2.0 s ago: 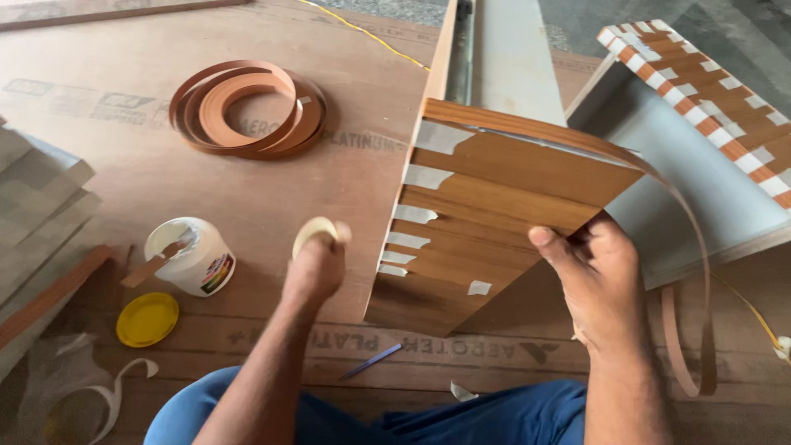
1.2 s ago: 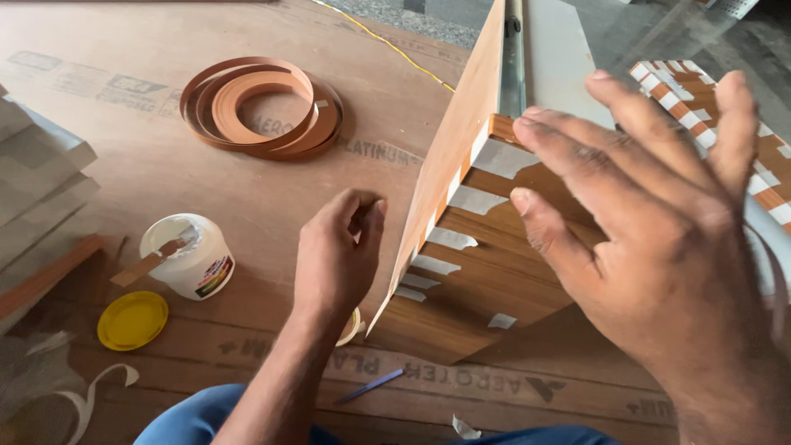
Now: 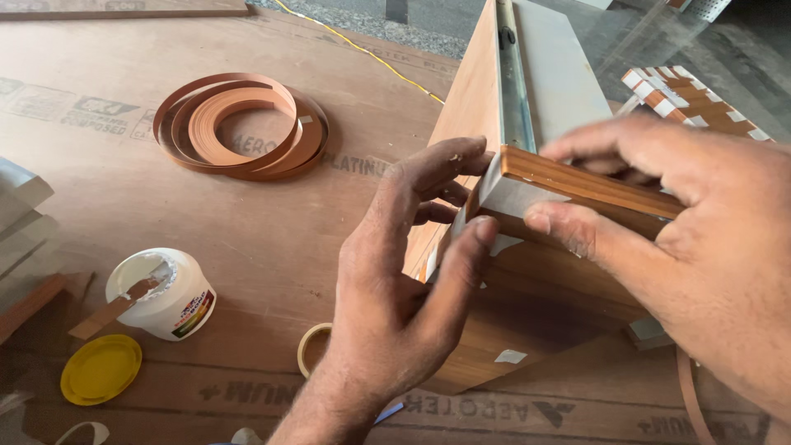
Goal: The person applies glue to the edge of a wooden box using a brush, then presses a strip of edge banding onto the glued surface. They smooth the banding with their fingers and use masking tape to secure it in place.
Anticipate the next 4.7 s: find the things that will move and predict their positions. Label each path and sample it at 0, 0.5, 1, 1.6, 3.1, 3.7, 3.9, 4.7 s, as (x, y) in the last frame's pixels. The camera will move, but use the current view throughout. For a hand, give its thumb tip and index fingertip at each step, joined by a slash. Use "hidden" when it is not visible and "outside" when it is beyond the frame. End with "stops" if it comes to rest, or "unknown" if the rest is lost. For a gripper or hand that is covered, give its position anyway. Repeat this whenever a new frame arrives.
wooden drawer box with metal slide rail: (525, 253) (516, 262) (510, 254) (569, 261) (544, 258) (542, 255) (541, 254) (554, 255)
long wood-grain edge banding strip: (618, 194) (599, 199) (505, 169) (634, 205) (636, 198) (699, 220) stops
left hand: (485, 228)/(469, 142) (437, 264)/(480, 170) (439, 240)/(443, 178) (505, 243)/(509, 159) (508, 205)/(494, 186) (503, 211)/(494, 189) (501, 209)/(488, 189) (486, 197)/(477, 185)
right hand: (544, 216)/(546, 155) (524, 221)/(542, 173) (545, 263)/(519, 165) (673, 273)/(668, 200) (593, 225)/(591, 138) (750, 232)/(685, 208) (732, 232)/(673, 202) (726, 261)/(692, 204)

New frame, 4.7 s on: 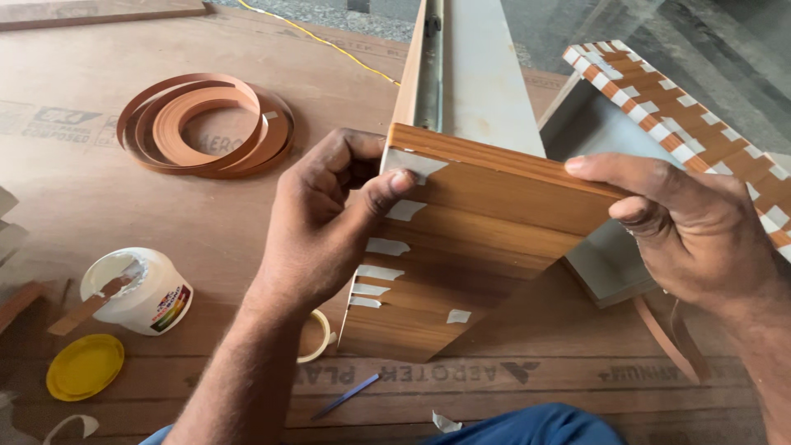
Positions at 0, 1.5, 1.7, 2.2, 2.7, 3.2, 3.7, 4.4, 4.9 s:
wooden drawer box with metal slide rail: (476, 222) (473, 243) (456, 240) (450, 241) (431, 255) stops
masking tape roll: (308, 335) (241, 139) (251, 155) (282, 208) (333, 294) (394, 373) (419, 415) (342, 278) (340, 264)
long wood-grain edge banding strip: (587, 182) (535, 172) (495, 161) (476, 155) (633, 336) stops
left hand: (405, 176)/(402, 166) (241, 159)/(250, 161) outside outside (342, 397)/(340, 345) outside/(410, 442) outside (372, 260)/(400, 337) (362, 251)/(393, 319)
right hand: (613, 215)/(586, 169) (466, 212)/(502, 130) (439, 206)/(488, 144) (426, 198)/(497, 182) (520, 333)/(519, 272) (460, 326)/(461, 308) (489, 299)/(476, 268) (410, 109)/(426, 101) (399, 112)/(413, 107)

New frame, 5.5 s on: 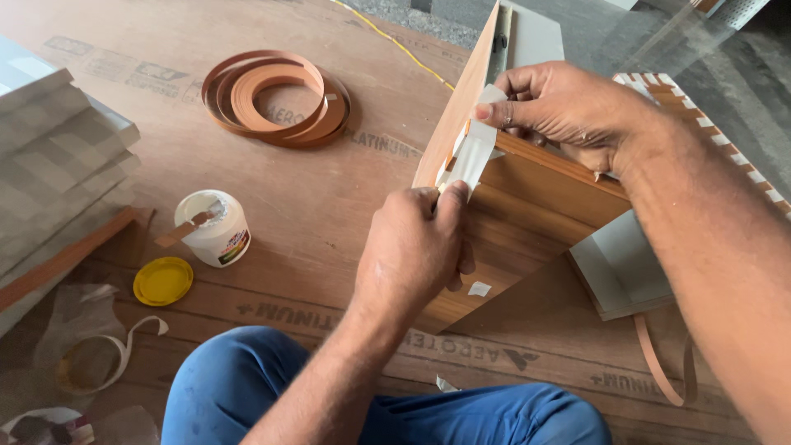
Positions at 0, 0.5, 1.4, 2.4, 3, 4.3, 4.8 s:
wooden drawer box with metal slide rail: (519, 213) (514, 213) (529, 241) (495, 210) (496, 203) (512, 193) (617, 222)
masking tape roll: (441, 194) hidden hidden (345, 251) (312, 285) hidden hidden
long wood-grain edge banding strip: (612, 187) (612, 187) (524, 146) (642, 350) (642, 350) (633, 190) (647, 185)
left hand: (461, 183)/(467, 238) (460, 176)/(459, 239) (465, 171)/(458, 227) (348, 258)/(334, 262) (342, 278)/(339, 270) (476, 182)/(471, 112) (594, 195)/(618, 154)
right hand: (477, 116)/(481, 120) (478, 124)/(472, 128) (464, 160)/(482, 133) (464, 188)/(482, 139) (470, 172)/(460, 106) (570, 210)/(617, 159) (676, 212)/(691, 188)

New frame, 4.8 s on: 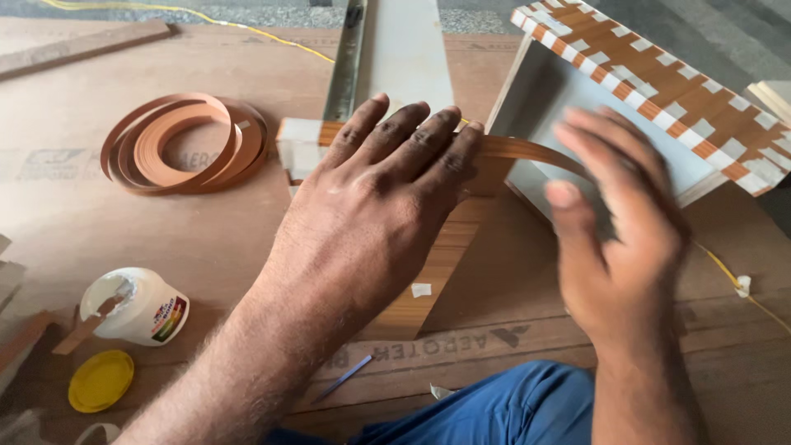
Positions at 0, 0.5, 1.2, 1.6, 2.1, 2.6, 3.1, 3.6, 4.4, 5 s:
wooden drawer box with metal slide rail: (451, 235) (462, 215) (447, 214) (459, 210) (465, 197) (455, 198) (458, 193) (451, 197) (398, 225) (388, 227)
long wood-grain edge banding strip: (519, 148) (510, 145) (501, 147) (507, 144) (517, 143) (515, 145) (513, 154) (508, 156) (518, 89) (523, 82)
left hand: (447, 189)/(457, 127) (488, 149)/(486, 132) (479, 150)/(474, 136) (485, 148)/(481, 132) (481, 171)/(505, 143) (484, 199)/(515, 146) (496, 213)/(526, 146) (538, 189)/(492, 103) (527, 104)/(495, 104) (529, 102)/(499, 92)
right hand: (554, 177)/(562, 141) (535, 160)/(531, 143) (520, 166)/(519, 139) (521, 166)/(529, 152) (530, 164)/(542, 139) (531, 195)/(540, 143) (508, 206)/(514, 164) (522, 199)/(516, 174) (483, 170)/(500, 124) (483, 173)/(496, 126)

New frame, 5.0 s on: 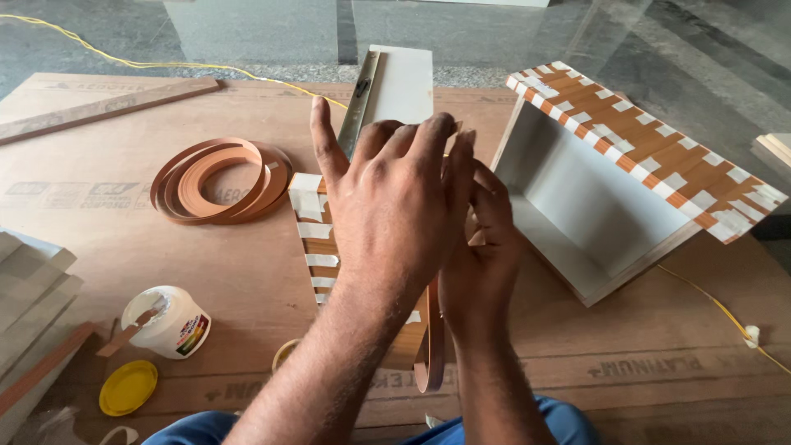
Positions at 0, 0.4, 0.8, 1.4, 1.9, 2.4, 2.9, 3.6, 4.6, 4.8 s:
wooden drawer box with metal slide rail: (352, 241) (363, 237) (419, 259) (414, 252) (409, 247) (408, 244) (406, 245) (386, 226) (351, 238) (345, 237)
long wood-grain edge banding strip: (457, 129) (461, 164) (467, 147) (461, 187) (460, 184) (458, 184) (464, 185) (478, 174) (454, 152) (454, 155)
left hand: (463, 143)/(445, 136) (459, 148)/(443, 152) (442, 163)/(427, 128) (448, 194)/(451, 185) (442, 183)/(440, 173) (439, 180)/(432, 175) (441, 186)/(443, 171) (485, 209)/(454, 164) (469, 150)/(435, 176) (458, 151)/(437, 174)
right hand: (435, 200)/(448, 162) (429, 203)/(443, 167) (473, 210)/(476, 184) (456, 239)/(462, 202) (477, 192)/(465, 167) (465, 222)/(467, 178) (451, 244)/(468, 197) (488, 205)/(482, 183) (473, 176)/(447, 171) (476, 172)/(449, 163)

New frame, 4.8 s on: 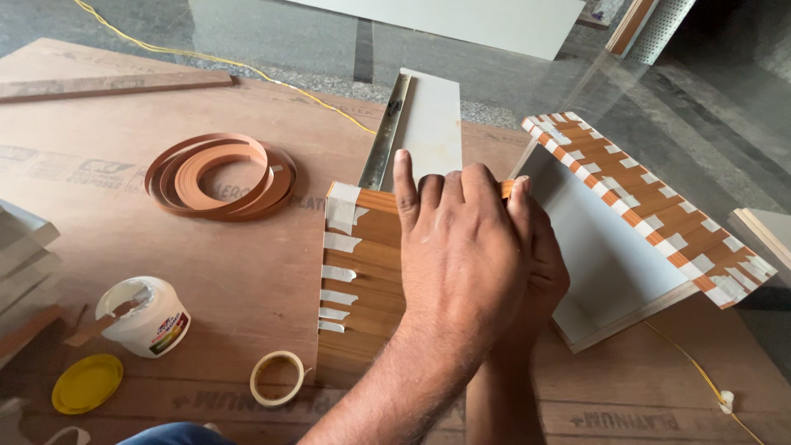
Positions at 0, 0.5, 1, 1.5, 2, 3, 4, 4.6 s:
wooden drawer box with metal slide rail: (383, 253) (380, 253) (418, 278) (436, 283) (439, 281) (398, 260) (407, 251) (407, 251)
long wood-grain edge banding strip: (507, 188) (507, 192) (505, 227) (505, 223) (505, 224) (501, 222) (514, 226) (517, 223)
left hand: (519, 186)/(486, 204) (525, 195)/(490, 201) (482, 235)/(494, 213) (494, 221)/(494, 216) (492, 218)/(488, 214) (474, 228)/(490, 201) (313, 326)/(320, 312) (323, 329)/(327, 340)
right hand: (524, 208)/(496, 195) (515, 218)/(503, 198) (495, 250)/(515, 217) (492, 250)/(495, 227) (484, 255)/(490, 237) (482, 246)/(498, 234) (488, 271)/(498, 225) (458, 337)/(464, 325)

